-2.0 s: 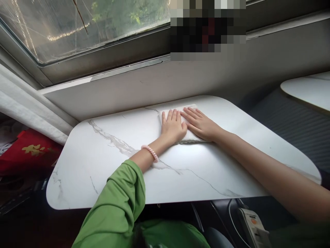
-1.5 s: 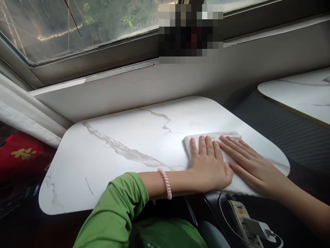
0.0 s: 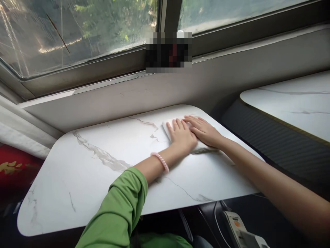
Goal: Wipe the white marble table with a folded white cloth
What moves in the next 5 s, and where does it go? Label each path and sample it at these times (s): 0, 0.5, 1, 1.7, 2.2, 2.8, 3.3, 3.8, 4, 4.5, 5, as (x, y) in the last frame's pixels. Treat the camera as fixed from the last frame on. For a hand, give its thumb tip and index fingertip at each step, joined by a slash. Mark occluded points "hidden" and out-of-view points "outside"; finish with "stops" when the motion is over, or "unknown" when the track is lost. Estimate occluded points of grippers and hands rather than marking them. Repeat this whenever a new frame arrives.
folded white cloth: (191, 136) (246, 174) (216, 140) (184, 114) (184, 114) (189, 117) (214, 137) (230, 172) (229, 173) (204, 154) (173, 124)
left hand: (190, 130)/(182, 121) (259, 174)/(237, 151) (221, 136)/(210, 123) (186, 107)/(182, 103) (186, 107)/(182, 102) (193, 113)/(186, 106) (221, 135)/(212, 122) (243, 173)/(226, 150) (242, 174)/(225, 151) (212, 149)/(201, 134) (174, 119)/(170, 111)
right hand: (189, 127)/(180, 121) (252, 166)/(234, 149) (218, 130)/(206, 123) (186, 105)/(180, 103) (186, 105)/(180, 102) (190, 109)/(184, 107) (217, 130)/(208, 122) (235, 164)/(221, 148) (232, 165)/(218, 147) (207, 144)/(197, 132) (174, 117)/(168, 112)

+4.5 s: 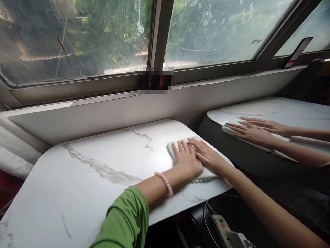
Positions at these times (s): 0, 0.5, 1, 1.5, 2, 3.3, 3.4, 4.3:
folded white cloth: (193, 161) (164, 136) (158, 130) (162, 141) (184, 176) (143, 137) (142, 136) (150, 164)
left hand: (199, 156)/(189, 144) (166, 131)/(162, 125) (160, 127)/(157, 121) (165, 137)/(160, 130) (192, 174)/(181, 156) (143, 132)/(142, 127) (142, 131)/(142, 127) (152, 160)/(149, 148)
right hand: (194, 152)/(185, 143) (165, 130)/(160, 125) (160, 125)/(155, 121) (164, 135)/(159, 129) (187, 168)/(178, 155) (145, 130)/(141, 127) (144, 129)/(141, 126) (152, 156)/(147, 147)

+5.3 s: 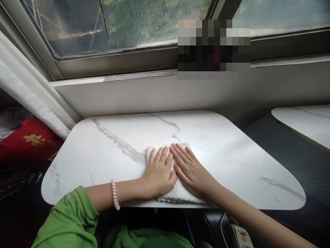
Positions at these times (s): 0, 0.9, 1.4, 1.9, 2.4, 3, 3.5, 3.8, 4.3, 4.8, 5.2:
folded white cloth: (174, 174) (147, 126) (149, 135) (149, 169) (148, 178) (148, 185) (131, 154) (126, 128) (125, 127) (125, 140) (123, 179)
left hand: (176, 169)/(173, 153) (146, 118)/(147, 115) (147, 128)/(148, 122) (149, 163)/(149, 149) (148, 172)/(148, 156) (145, 175)/(144, 157) (131, 148)/(130, 136) (124, 123)/(125, 117) (124, 122)/(125, 116) (126, 137)/(126, 127) (123, 175)/(124, 157)
right hand: (174, 166)/(172, 148) (148, 121)/(148, 114) (149, 129)/(147, 121) (148, 165)/(147, 147) (142, 184)/(143, 154) (146, 178)/(142, 155) (134, 146)/(130, 136) (127, 123)/(126, 116) (126, 123)/(125, 115) (123, 144)/(125, 127) (118, 188)/(120, 158)

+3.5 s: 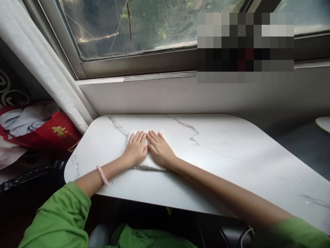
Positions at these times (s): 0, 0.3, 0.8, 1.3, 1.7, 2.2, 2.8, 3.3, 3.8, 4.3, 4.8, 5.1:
folded white cloth: (146, 152) (141, 126) (140, 125) (140, 138) (138, 174) (132, 167) (124, 125) (124, 128) (118, 167) (115, 175) (108, 128) (108, 125)
left hand: (147, 145)/(145, 134) (139, 121)/(140, 115) (139, 121)/(140, 114) (142, 134)/(141, 125) (139, 170)/(139, 153) (133, 162)/(134, 147) (123, 119)/(125, 115) (124, 123)/(124, 117) (118, 161)/(119, 146) (115, 167)/(116, 151) (106, 121)/(109, 118) (105, 119)/(108, 116)
right hand: (149, 144)/(146, 134) (142, 121)/(141, 115) (141, 121)/(141, 114) (138, 141)/(141, 125) (134, 181)/(136, 154) (134, 158)/(131, 145) (125, 120)/(125, 114) (125, 123)/(124, 117) (117, 162)/(116, 147) (113, 169)/(112, 152) (106, 122)/(108, 116) (106, 121)/(107, 115)

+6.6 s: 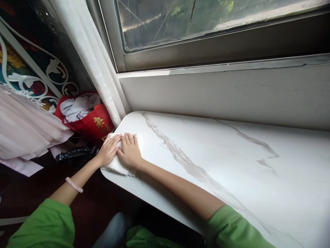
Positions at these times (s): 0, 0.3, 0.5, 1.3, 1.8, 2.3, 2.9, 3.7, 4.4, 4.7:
folded white cloth: (119, 154) (133, 130) (138, 122) (139, 132) (142, 177) (150, 139) (158, 129) (187, 193) (190, 139) (192, 127)
left hand: (118, 146)/(123, 137) (132, 123)/(136, 118) (137, 115)/(140, 111) (138, 126)/(142, 119) (139, 167)/(145, 153) (147, 132)/(151, 125) (157, 123)/(161, 117) (188, 182)/(190, 163) (190, 130)/(194, 123) (192, 119)/(196, 116)
right hand: (118, 148)/(122, 135) (132, 124)/(135, 117) (137, 116)/(140, 110) (139, 127)/(142, 118) (139, 171)/(141, 152) (149, 134)/(151, 124) (159, 125)/(160, 116) (183, 185)/(180, 161) (191, 133)/(190, 121) (194, 122)/(194, 113)

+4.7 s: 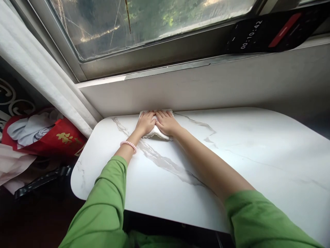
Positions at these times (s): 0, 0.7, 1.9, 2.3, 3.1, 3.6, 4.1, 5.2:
folded white cloth: (156, 125) (158, 133) (200, 189) (189, 143) (193, 134) (246, 197) (247, 192) (212, 126)
left hand: (154, 119)/(157, 115) (157, 128)/(158, 121) (207, 180)/(201, 158) (191, 137)/(188, 125) (195, 129)/(193, 119) (263, 197)/(246, 166) (265, 192)/(250, 162) (216, 120)/(211, 112)
right hand: (156, 120)/(155, 112) (158, 133)/(158, 121) (204, 176)/(192, 154) (190, 133)/(182, 124) (196, 126)/(191, 118) (255, 190)/(245, 164) (257, 182)/(245, 156) (216, 118)/(206, 111)

